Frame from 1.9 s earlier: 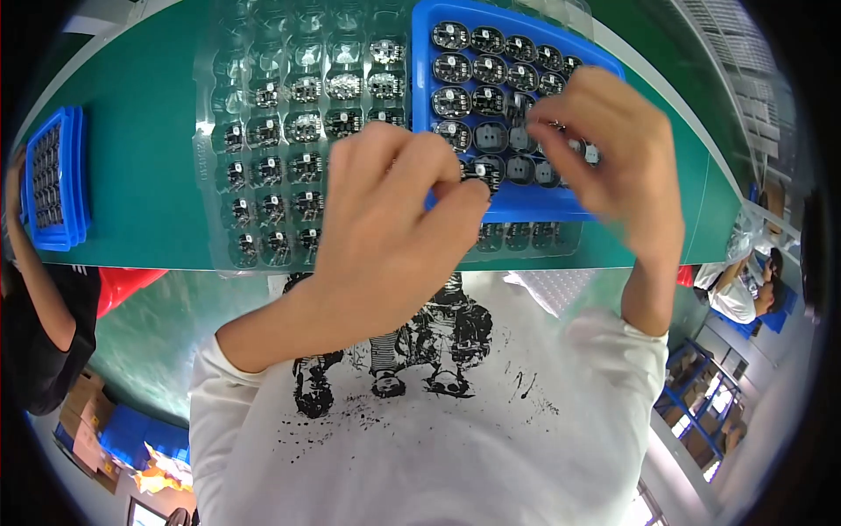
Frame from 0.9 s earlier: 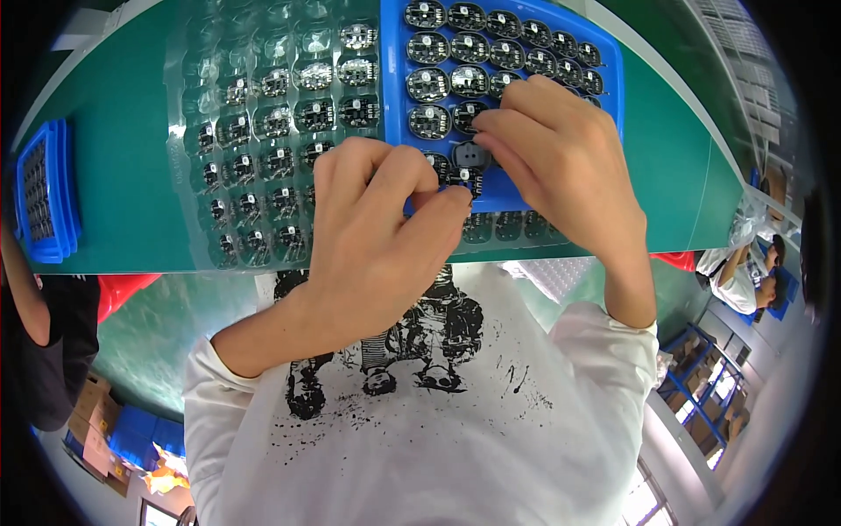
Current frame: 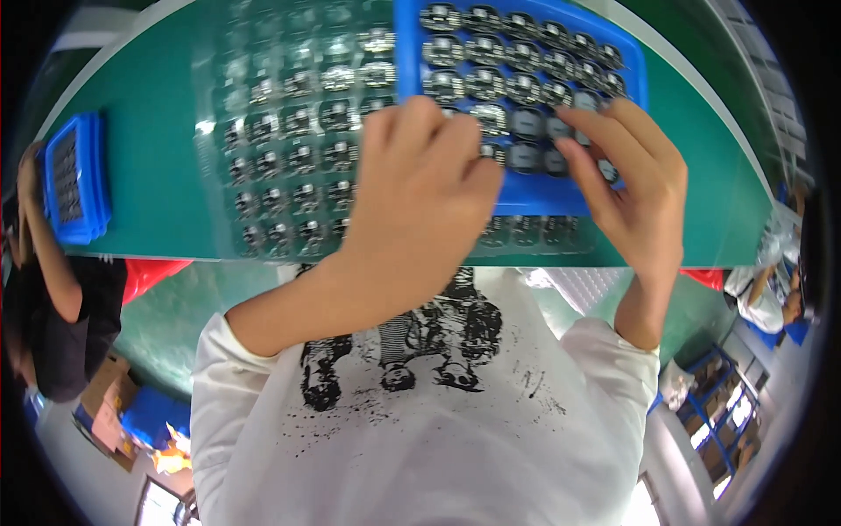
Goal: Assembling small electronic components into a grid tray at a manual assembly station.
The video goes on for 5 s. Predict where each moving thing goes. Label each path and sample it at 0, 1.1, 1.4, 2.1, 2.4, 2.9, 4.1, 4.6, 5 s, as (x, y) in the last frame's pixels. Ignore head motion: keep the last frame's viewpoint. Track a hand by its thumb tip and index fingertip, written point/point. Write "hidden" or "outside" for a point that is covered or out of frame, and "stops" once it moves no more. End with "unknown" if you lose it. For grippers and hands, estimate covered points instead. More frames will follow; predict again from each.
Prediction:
small black circuit board: (491, 155) hidden hidden (479, 174) stops
small black circuit board: hidden (244, 121) (501, 182) (511, 197) (514, 174) stops
small black circuit board: hidden (332, 48) (530, 118) (514, 139) stops
small black circuit board: hidden hidden hidden hidden hidden hidden (289, 104) (271, 94) (318, 127)
left hand: (470, 189)/(483, 175) (239, 129)/(238, 121) (477, 213)/(495, 202) (483, 234)/(505, 212) (493, 216)/(512, 195) (494, 213)/(503, 193) (269, 110)/(268, 97) (245, 98)/(249, 92) (289, 132)/(289, 124)
right hand: (560, 147)/(567, 120) (368, 62)/(369, 51) (551, 140)/(554, 128) (532, 169)/(530, 150) (572, 159)/(572, 129) (569, 170)/(572, 147) (330, 181)/(334, 175) (632, 148)/(630, 137) (624, 146)/(621, 135)

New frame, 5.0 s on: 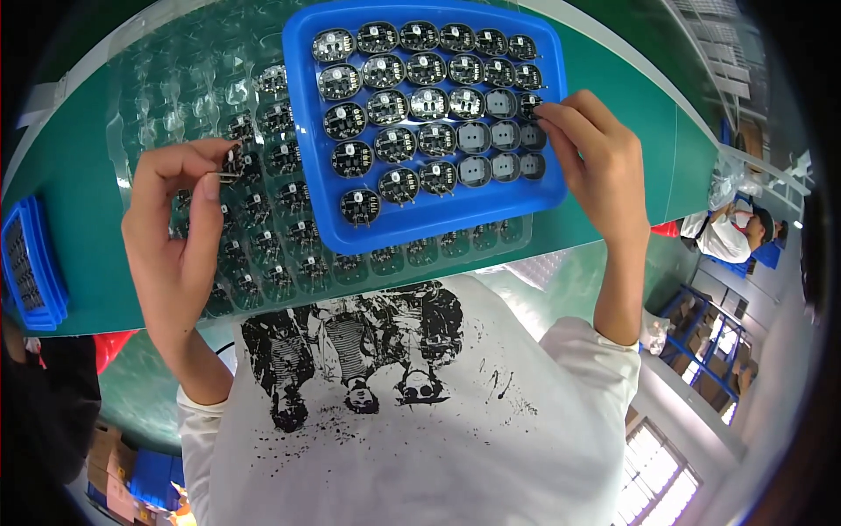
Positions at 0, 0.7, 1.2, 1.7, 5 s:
small black circuit board: (233, 164) (273, 186) (327, 211) (352, 230) (498, 100)
left hand: (206, 175)/(204, 167) (267, 206)/(259, 185) (322, 232)/(314, 194) (349, 255)/(348, 225) unknown

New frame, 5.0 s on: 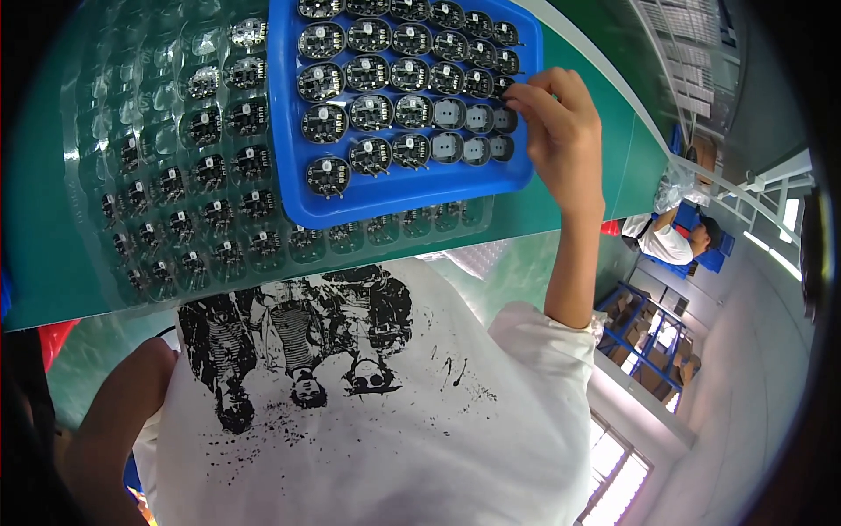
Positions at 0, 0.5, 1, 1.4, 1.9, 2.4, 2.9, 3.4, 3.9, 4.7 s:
small black circuit board: (171, 183) (171, 183) (171, 183) (319, 132) (520, 115) (494, 111) stops
small black circuit board: (110, 206) (110, 206) (128, 194) (113, 186) (317, 164) (334, 165) (339, 157) (355, 146) (396, 128) (445, 111)
right hand: (518, 100)/(511, 88) (533, 116)/(529, 93) (242, 175)/(236, 162) (215, 224)/(220, 212) (541, 130)/(536, 118) (513, 127)/(510, 113) (520, 129)/(508, 112) (511, 127)/(503, 113) (415, 272)/(421, 240) (470, 127)/(464, 116)

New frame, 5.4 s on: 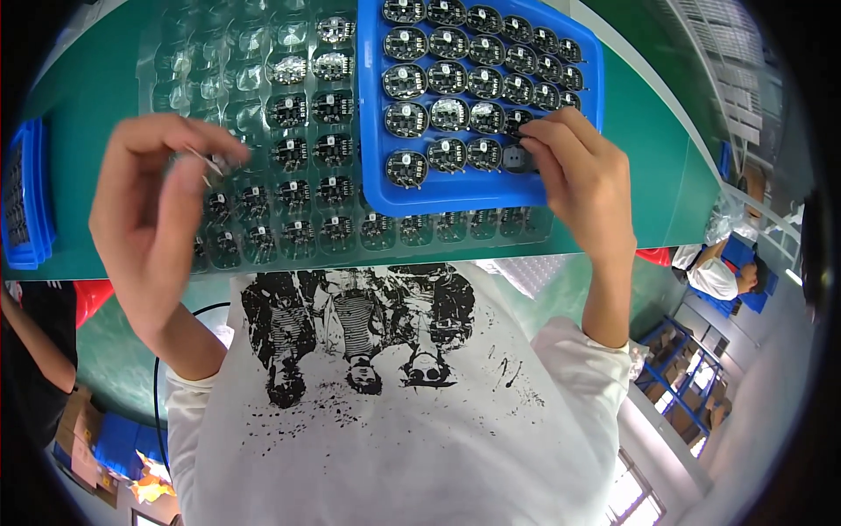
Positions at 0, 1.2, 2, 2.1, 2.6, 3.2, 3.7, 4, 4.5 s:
small black circuit board: (213, 164) (553, 127) (542, 119) stops
small black circuit board: hidden (220, 161) (481, 270) (464, 261) (543, 157) (519, 151) (518, 139) stops
small black circuit board: (187, 207) (187, 207) (187, 207) (187, 207) (191, 205) (169, 207) (345, 272) (453, 305) (554, 178)
left hand: (207, 166)/(203, 144) (197, 170)/(202, 157) (483, 311)/(465, 282) (475, 311)/(463, 258) (165, 227)/(166, 204) (137, 216)/(147, 207) (411, 316)/(416, 310) (467, 348)/(455, 300) (259, 243)/(245, 226)
right hand: (533, 144)/(530, 130) (570, 145)/(562, 130) (465, 297)/(484, 264) (469, 282)/(475, 258) (552, 179)/(548, 163) (535, 174)/(529, 158) (513, 222)/(526, 202) (457, 317)/(462, 296) (559, 203)/(564, 189)

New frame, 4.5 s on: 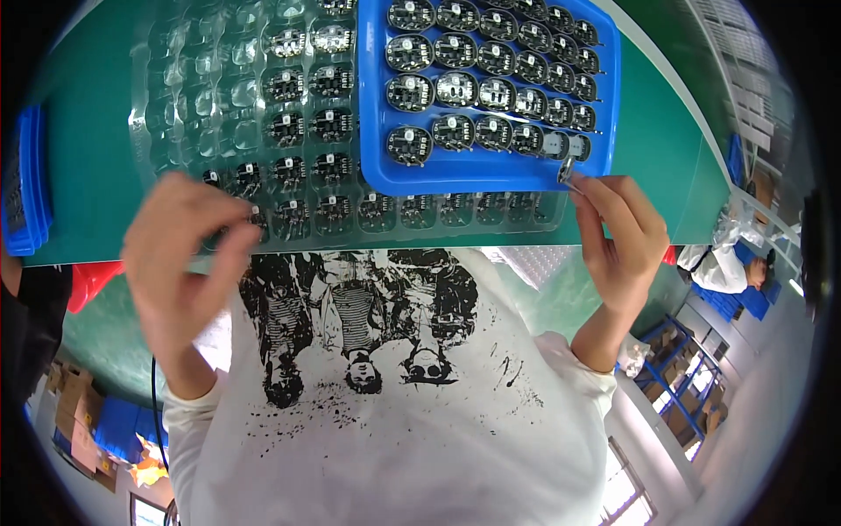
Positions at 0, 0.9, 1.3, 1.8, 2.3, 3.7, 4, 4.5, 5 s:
small black circuit board: (566, 171) (575, 139) (557, 135) (560, 133) (558, 135) (482, 252) (481, 248) (475, 265) (471, 240)
small black circuit board: (189, 231) (189, 231) (198, 217) (200, 219) (189, 223) (412, 245) (414, 244) (408, 257) (419, 244)
gray oval plastic housing: (555, 145) (555, 145) (555, 145) (555, 145) (555, 145) (471, 252) (471, 247) (466, 261) (462, 240)
left hand: (252, 232)/(237, 214) (195, 244)/(184, 220) (193, 238)/(187, 217) (193, 234)/(188, 207) (180, 218)/(177, 212) (482, 289)/(495, 229) (479, 295)/(496, 227) (466, 329)/(490, 244) (449, 256)/(481, 231)
right hand: (571, 197)/(577, 183) (587, 166)/(582, 149) (568, 157)/(565, 144) (578, 156)/(567, 143) (583, 159)/(569, 146) (500, 268)/(489, 261) (498, 273)/(490, 258) (492, 295)/(486, 270) (475, 276)/(474, 250)

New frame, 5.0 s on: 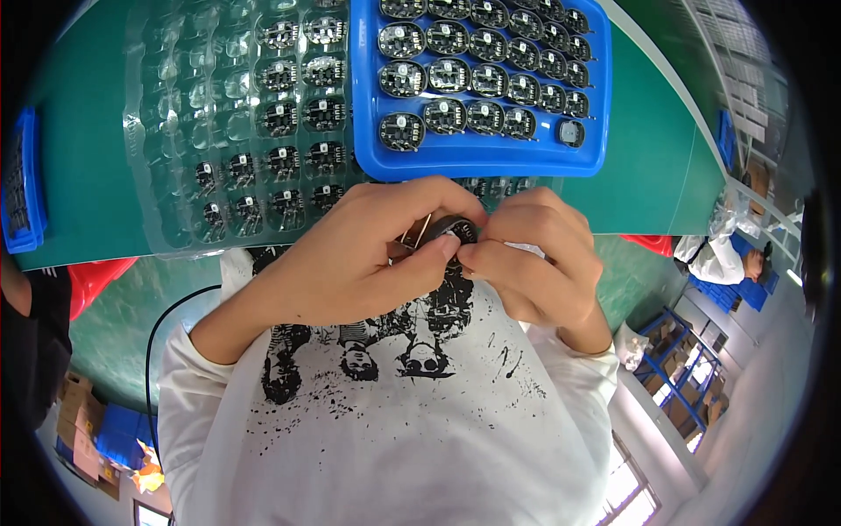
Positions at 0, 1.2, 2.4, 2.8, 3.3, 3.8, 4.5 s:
small black circuit board: (460, 234) (483, 236) (536, 206) (550, 132) (536, 129) stops
small black circuit board: (407, 239) (423, 224) (421, 238) (415, 241) (418, 250) (447, 252) (582, 145)
gray oval plastic housing: (451, 234) (479, 235) (536, 205) (551, 133) (537, 130) stops
left hand: (439, 251)/(470, 225) (479, 233)/(473, 251) (486, 246)/(488, 257) (425, 260)/(474, 233) (404, 272)/(473, 229) (436, 269)/(480, 182) (382, 223)/(418, 122)
right hand: (466, 270)/(463, 244) (464, 260)/(481, 207) (526, 227)/(545, 182) (547, 156)/(568, 115) (544, 156)/(552, 137) (496, 240)/(503, 201) (586, 168)/(590, 157)

